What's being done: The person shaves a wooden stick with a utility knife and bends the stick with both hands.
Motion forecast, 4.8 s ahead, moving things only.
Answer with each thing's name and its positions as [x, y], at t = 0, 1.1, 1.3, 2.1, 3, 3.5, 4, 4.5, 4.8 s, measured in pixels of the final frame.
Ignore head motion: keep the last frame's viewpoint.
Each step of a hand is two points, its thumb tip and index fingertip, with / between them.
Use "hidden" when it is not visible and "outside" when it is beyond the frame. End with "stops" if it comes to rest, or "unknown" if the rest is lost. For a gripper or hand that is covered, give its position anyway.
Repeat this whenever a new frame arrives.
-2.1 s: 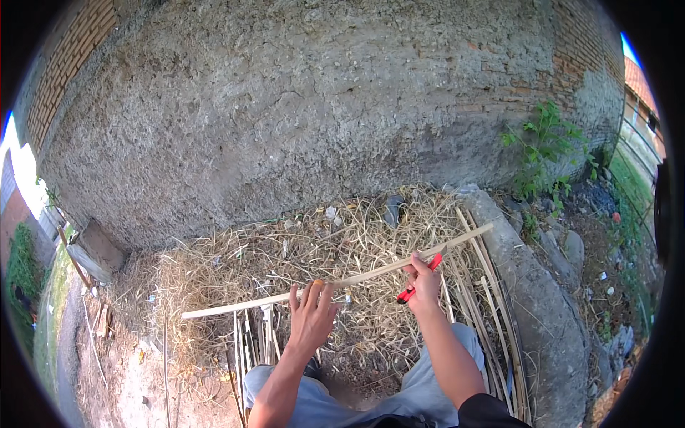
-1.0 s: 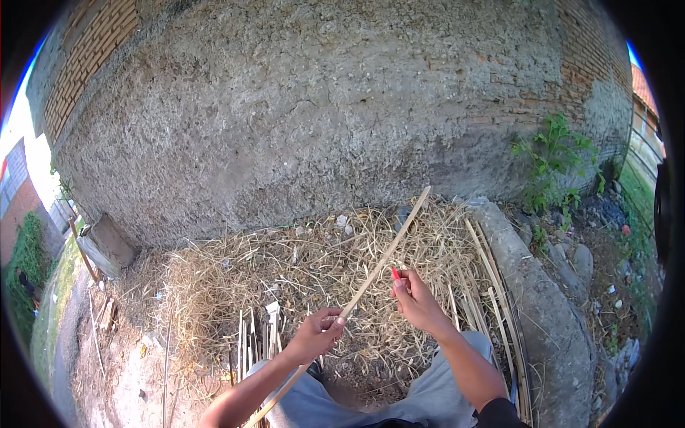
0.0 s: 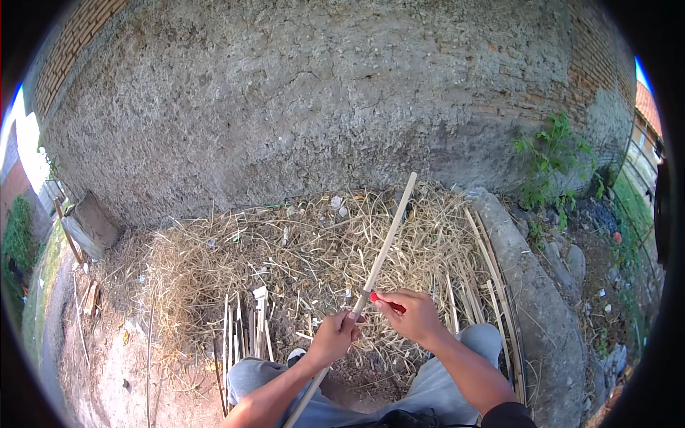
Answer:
long flat bamboo stick: [362, 303] [354, 302] [355, 302] [360, 316] [331, 339] [351, 305] [356, 308] [357, 314] [363, 322]
red utility knife: [384, 302] [390, 296] [378, 306] [389, 284] [430, 263] [386, 299] [374, 309] [382, 296] [401, 280]
left hand: [354, 315]/[363, 324] [348, 327]/[344, 332] [348, 326]/[343, 333] [351, 338]/[346, 344] [304, 389]/[303, 392] [341, 329]/[339, 333] [344, 335]/[344, 339] [342, 350]/[340, 354] [337, 372]/[335, 374]
right hand: [379, 306]/[381, 296] [384, 297]/[388, 293] [372, 309]/[379, 306] [382, 288]/[389, 288] [433, 263]/[438, 270] [381, 301]/[387, 304] [370, 312]/[378, 309] [380, 299]/[386, 298] [397, 282]/[404, 284]

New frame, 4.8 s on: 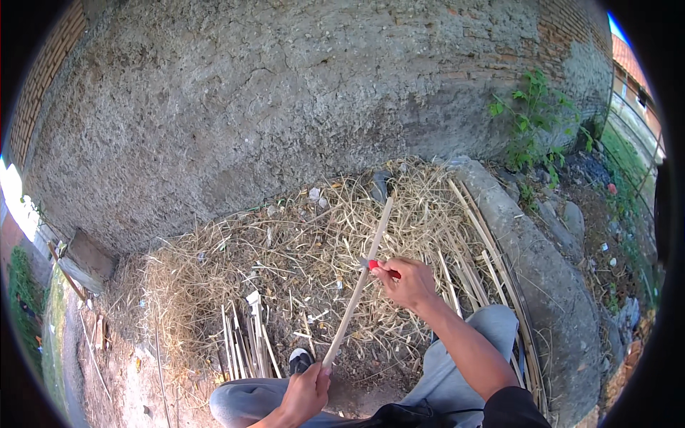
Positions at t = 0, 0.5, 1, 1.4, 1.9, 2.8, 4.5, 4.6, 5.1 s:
long flat bamboo stick: [347, 318] [344, 342] [323, 308] [342, 295] [343, 298] [362, 312] [300, 337] [297, 344] [335, 296]
red utility knife: [381, 269] [398, 256] [391, 263] [367, 295] [363, 305] [403, 256] [411, 253] [389, 259] [368, 285]
left hand: [326, 372]/[327, 374] [299, 421]/[298, 427] [304, 365]/[318, 370] [330, 317]/[339, 323] [333, 322]/[341, 329] [335, 366]/[339, 374] outside outside [313, 343]/[317, 352]
right hand: [376, 272]/[385, 272] [396, 258]/[402, 261] [385, 262]/[389, 269] [359, 297]/[367, 298] [358, 309]/[367, 305] [398, 256]/[406, 260] [404, 258]/[406, 261] [388, 264]/[393, 265] [363, 287]/[371, 288]

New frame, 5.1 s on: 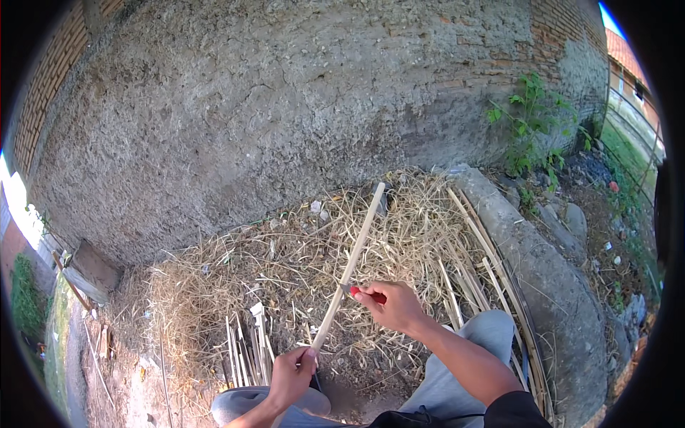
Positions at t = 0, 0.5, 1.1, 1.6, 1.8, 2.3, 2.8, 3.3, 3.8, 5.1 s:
long flat bamboo stick: [334, 306] [341, 304] [337, 304] [354, 320] [355, 337] [318, 345] [345, 306] [348, 320] [337, 313] [351, 343]
red utility knife: [365, 294] [355, 314] [353, 310] [394, 262] [404, 256] [382, 276] [354, 317] [366, 306] [351, 321] [399, 264]
left hand: [312, 351]/[317, 360] [327, 333]/[330, 344] [326, 345]/[331, 353] [326, 388]/[326, 398] [312, 416]/[313, 427] [288, 418]/[291, 425] [330, 344]/[335, 351] [332, 362]/[335, 365] [325, 360]/[331, 366] [313, 419]/[317, 425]
right hand: [360, 296]/[368, 298] [350, 321]/[358, 316] [350, 315]/[358, 312] [389, 263]/[398, 267] [399, 259]/[406, 263] [378, 279]/[384, 286] [349, 322]/[358, 318] [359, 309]/[370, 309] [347, 326]/[356, 323] [395, 266]/[403, 270]

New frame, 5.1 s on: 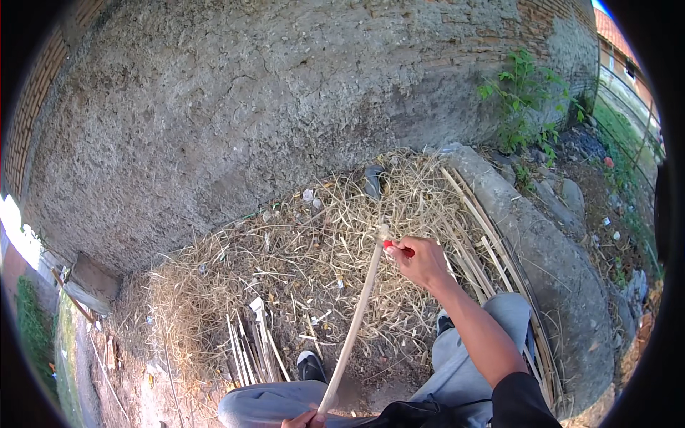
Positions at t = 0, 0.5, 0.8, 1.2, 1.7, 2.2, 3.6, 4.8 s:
long flat bamboo stick: [352, 334] [315, 345] [311, 337] [327, 300] [335, 290] [334, 300] stops
red utility knife: [396, 248] [401, 253] [374, 266] [388, 248] [397, 263] [377, 292] [368, 285] [360, 297]
left hand: [320, 415]/[325, 421] outside [284, 420]/outside [300, 365]/[306, 376] [326, 334]/[337, 340] [330, 338]/[339, 345] [330, 335]/[337, 337] [336, 341]/[336, 329]
right hand: [392, 251]/[401, 254] [401, 256]/[405, 261] [368, 270]/[377, 275] [379, 248]/[385, 249] [389, 232]/[388, 245] [367, 268]/[368, 280] [367, 294]/[355, 267] [355, 302]/[356, 292]

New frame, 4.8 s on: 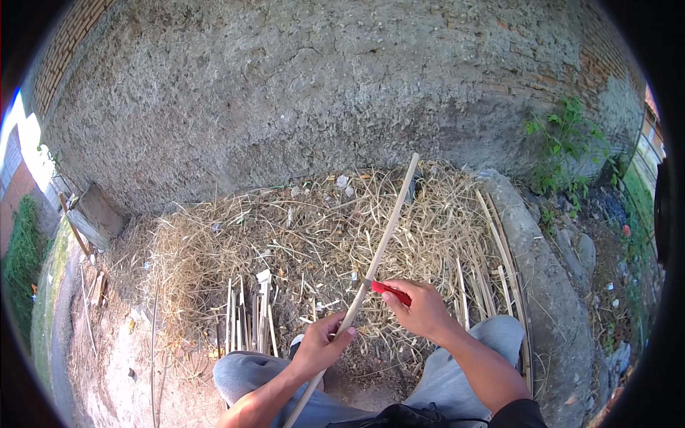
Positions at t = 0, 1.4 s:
red utility knife: [390, 292] [372, 303]
left hand: [353, 331]/[354, 319] [345, 334]/[334, 338]
right hand: [386, 296]/[386, 286] [368, 307]/[375, 294]

